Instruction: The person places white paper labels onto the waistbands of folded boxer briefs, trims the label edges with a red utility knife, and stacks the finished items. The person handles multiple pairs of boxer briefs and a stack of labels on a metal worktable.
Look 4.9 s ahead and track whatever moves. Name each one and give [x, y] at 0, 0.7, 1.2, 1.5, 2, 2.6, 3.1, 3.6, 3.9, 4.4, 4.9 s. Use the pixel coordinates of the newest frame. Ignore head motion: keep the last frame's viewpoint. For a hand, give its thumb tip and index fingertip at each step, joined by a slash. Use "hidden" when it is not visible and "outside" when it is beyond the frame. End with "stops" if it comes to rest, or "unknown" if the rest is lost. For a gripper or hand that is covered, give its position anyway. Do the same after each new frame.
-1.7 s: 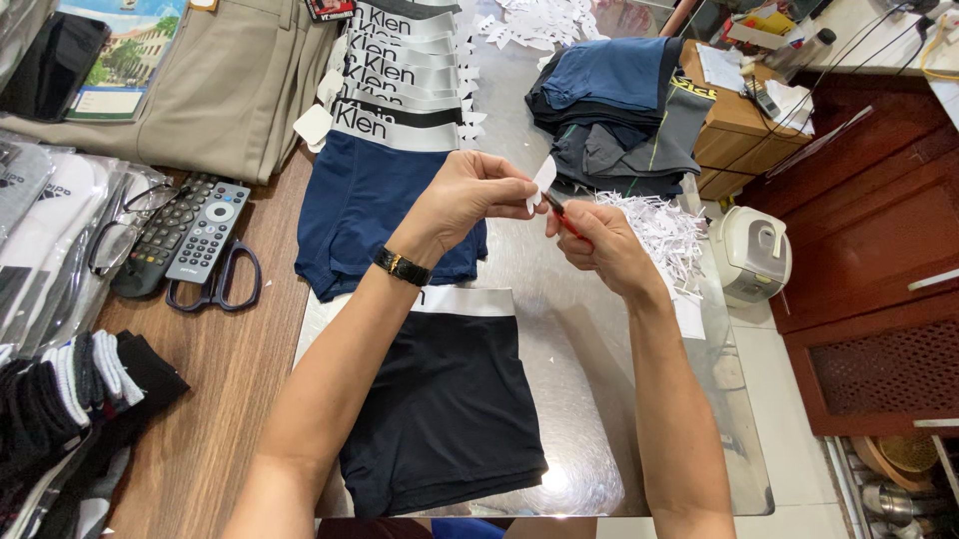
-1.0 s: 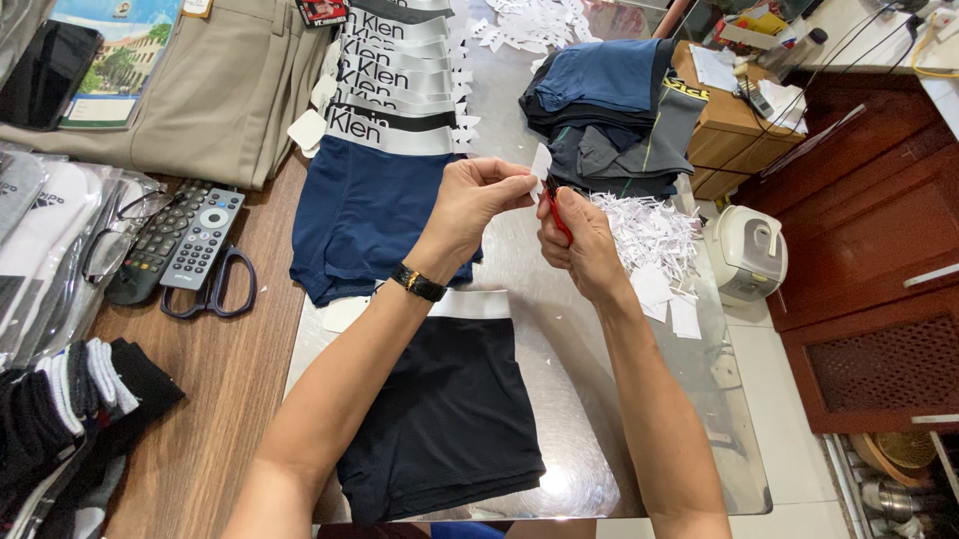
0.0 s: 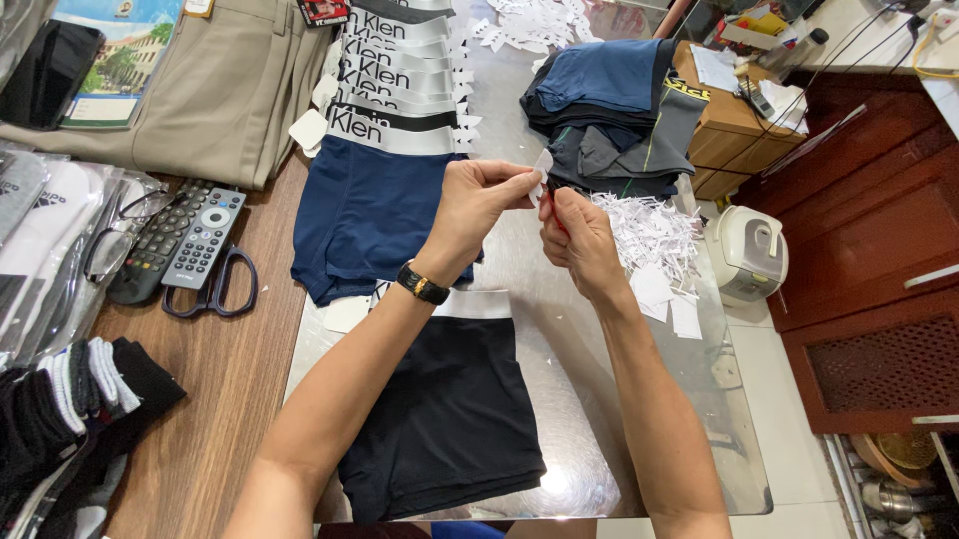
red thread snips: [556, 213] [561, 218] [558, 221] [557, 220] hidden hidden hidden [584, 247] stops
notched white paper label: [541, 171] [534, 181] [534, 188] [535, 187] [533, 166] [559, 198] [557, 216] [558, 239] [578, 277] [533, 328] [520, 323]
left hand: [532, 174]/[539, 176] [528, 178]/[530, 187] [528, 187]/[529, 196] [529, 186]/[532, 194] [530, 179]/[530, 181] [549, 194]/[548, 194] [543, 208]/[547, 200] [541, 227]/[544, 211] [565, 264]/[575, 253] [492, 323]/[492, 314] [493, 321]/[495, 313]
right hand: [568, 192]/[547, 220] [571, 199]/[549, 233] [569, 203]/[550, 237] [566, 206]/[553, 240] [570, 223]/[588, 198] [578, 196]/[568, 189] [573, 213]/[567, 217] [630, 211]/[580, 230] [593, 265]/[587, 256] [543, 318]/[546, 307] [521, 315]/[526, 302]

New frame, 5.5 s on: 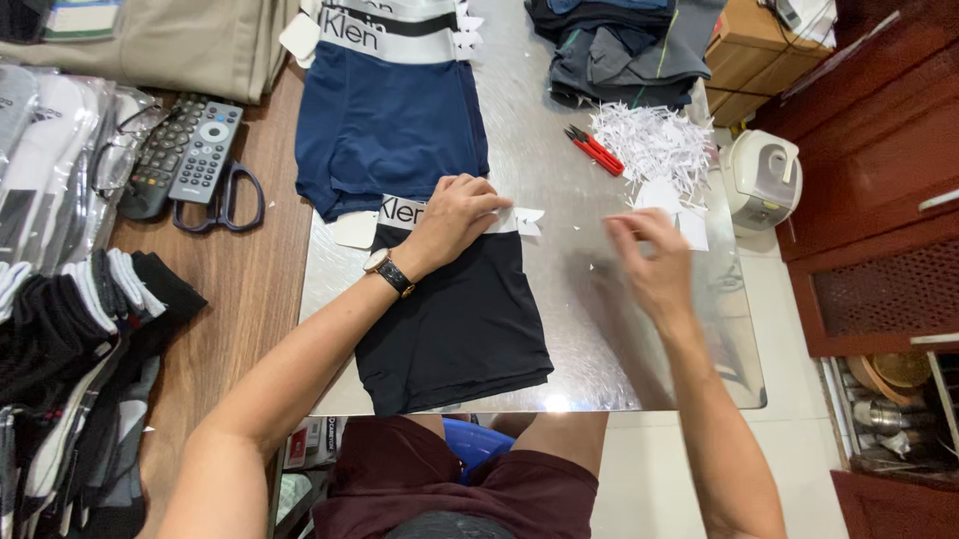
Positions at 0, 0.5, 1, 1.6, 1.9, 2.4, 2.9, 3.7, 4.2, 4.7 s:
notched white paper label: [526, 222] [522, 217] [523, 215] [511, 210] [500, 208] [516, 214] [510, 212] [508, 67] [445, 11] [460, 12]
black boxer briefs with silver waistband: [451, 305] [451, 305] [451, 305] [451, 305] [451, 305] [451, 305] [451, 305] [377, 170] [373, 108] [379, 117]
left hand: [496, 216]/[508, 203] [491, 215]/[505, 202] [493, 213]/[507, 201] [490, 212]/[502, 182] [489, 212]/[495, 174] [491, 217]/[500, 194] [493, 220]/[502, 199] [285, 54]/[281, 32] outside [350, 26]/[322, 30]
right hand: [611, 221]/[609, 216] [526, 212]/[538, 204] [530, 210]/[537, 215] [503, 213]/[514, 200] [496, 215]/[507, 200] [517, 209]/[517, 203] [501, 219]/[501, 210] [486, 80]/[488, 80] [424, 11]/[438, 14] [713, 274]/[548, 385]

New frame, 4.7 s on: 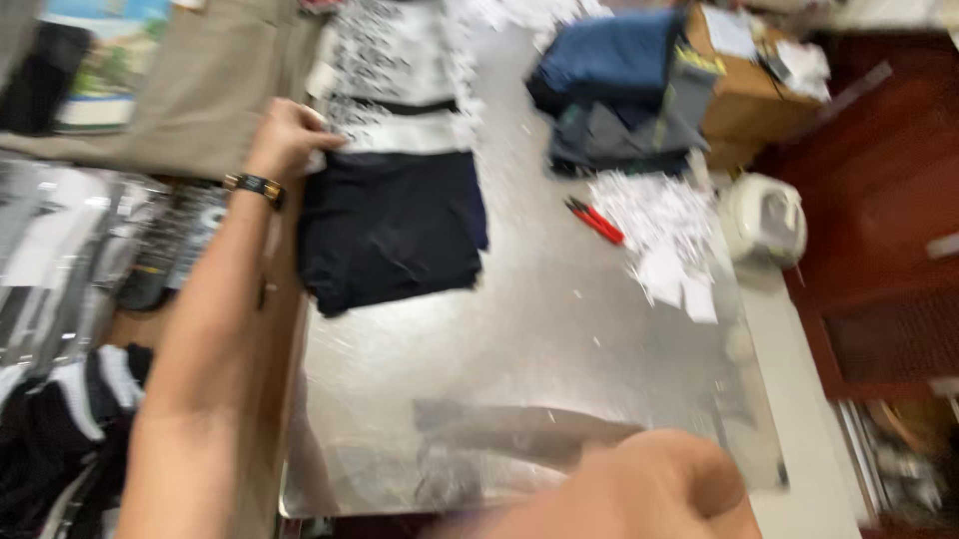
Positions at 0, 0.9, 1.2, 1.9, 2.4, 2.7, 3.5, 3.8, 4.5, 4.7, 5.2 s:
blue X-MEN boxer briefs: [610, 55] [612, 48] [618, 47] [615, 40] [631, 14] [629, 33] outside outside [517, 357] [511, 391] [630, 482]
left hand: [362, 134]/[335, 137] [569, 315]/[562, 291] [571, 315]/[565, 289] [573, 310]/[568, 285] [573, 311]/[568, 285] [570, 308]/[569, 284] [569, 305]/[569, 286] [523, 215]/[562, 219] [476, 290]/[544, 263] [468, 325]/[554, 301] [554, 481]/[590, 384]
right hand: outside [659, 46]/[667, 54] [644, 44]/[659, 44] outside/[670, 1] outside [558, 60]/[570, 35] outside outside [591, 348]/[615, 310] [602, 369]/[611, 344] [680, 432]/[704, 418]

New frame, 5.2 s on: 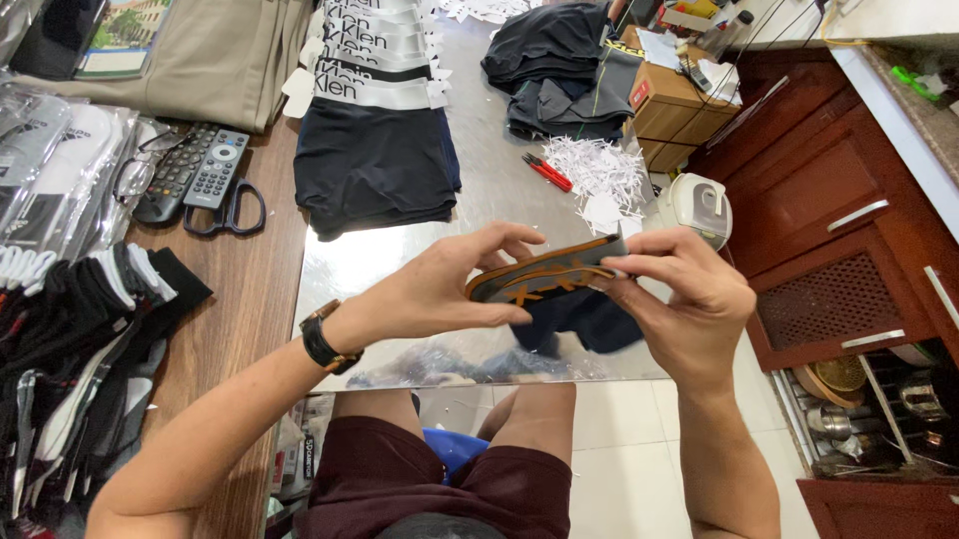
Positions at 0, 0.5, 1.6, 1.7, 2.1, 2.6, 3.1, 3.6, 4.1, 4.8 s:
blue X-MEN boxer briefs: [566, 299] [514, 336] [414, 314] [411, 315] [410, 313] [408, 296] stops
white paper square: hidden hidden hidden hidden hidden hidden [604, 219] [573, 290] [573, 290] hidden
white paper square: hidden hidden hidden hidden hidden hidden hidden [590, 219] [569, 271] [542, 270]
left hand: [512, 319]/[537, 246] [439, 282]/[451, 240] [391, 234]/[392, 221] [388, 235]/[389, 221] [377, 233]/[372, 211] [456, 381]/[470, 321] [453, 387]/[468, 320] [457, 381]/[471, 321] [451, 384]/[465, 320] [535, 295]/[528, 260]
right hand: [605, 280]/[617, 256] [599, 308]/[603, 273] [487, 281]/[489, 279] [493, 283]/[486, 286] [496, 262]/[497, 236] [604, 215]/[616, 214] [613, 203]/[615, 200] [595, 204]/[603, 200] [577, 272]/[579, 272] [562, 269]/[559, 266]

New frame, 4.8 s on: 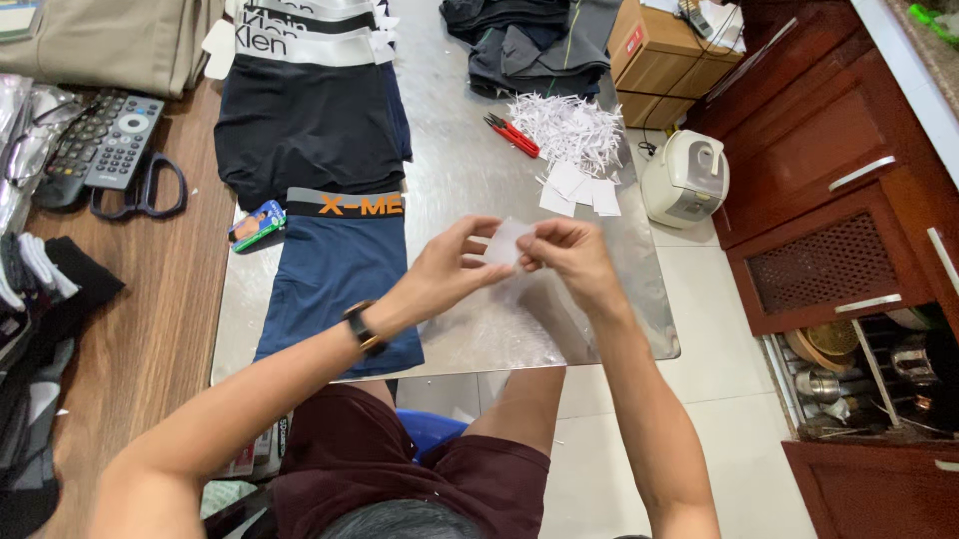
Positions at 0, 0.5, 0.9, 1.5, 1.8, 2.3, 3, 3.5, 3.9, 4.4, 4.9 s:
white paper square: [508, 244] [475, 230] [478, 218] [491, 203] [483, 196] [479, 192] [481, 196] [482, 205] [481, 208] [481, 208] [487, 198]
left hand: [498, 272]/[492, 234] [479, 228]/[472, 235] [485, 216]/[481, 222] [484, 201]/[479, 202] [472, 191]/[473, 198] [474, 203]/[477, 177] [477, 197]/[475, 191] [471, 193]/[472, 198] [470, 195]/[472, 201] [476, 201]/[479, 200] [473, 188]/[476, 183]
right hand: [531, 242]/[529, 238] [565, 240]/[567, 225] [528, 158]/[535, 142] [504, 198]/[502, 199] [496, 201]/[502, 185] [492, 208]/[490, 186] [494, 201]/[491, 195] [496, 202]/[491, 205] [494, 205]/[490, 205] [488, 203]/[486, 205] [508, 185]/[496, 187]

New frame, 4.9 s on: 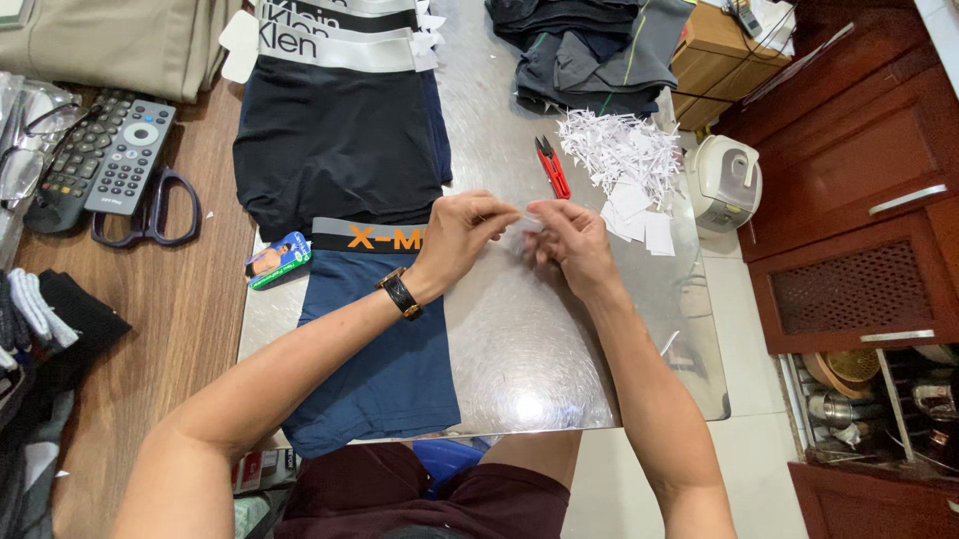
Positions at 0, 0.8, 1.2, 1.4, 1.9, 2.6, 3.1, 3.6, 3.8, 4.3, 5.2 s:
red thread snips: [553, 169] [553, 169] [553, 169] [553, 169] [552, 165] [532, 176] [522, 193] [526, 189] stops
white paper square: [526, 223] [520, 211] [535, 194] [523, 202] [511, 165] [504, 121] [517, 130] [524, 138] stops
left hand: [513, 215]/[516, 208] [512, 209]/[512, 202] [513, 205]/[510, 190] [517, 209]/[520, 209] [506, 174]/[505, 173] [502, 138]/[501, 118] [511, 147]/[509, 124] [517, 154]/[513, 132] stops
right hand: [549, 209]/[534, 208] [533, 218]/[529, 214] [549, 207]/[544, 204] [538, 213]/[532, 210] [552, 180]/[570, 161] [541, 184]/[514, 182] [532, 188]/[509, 191] stops

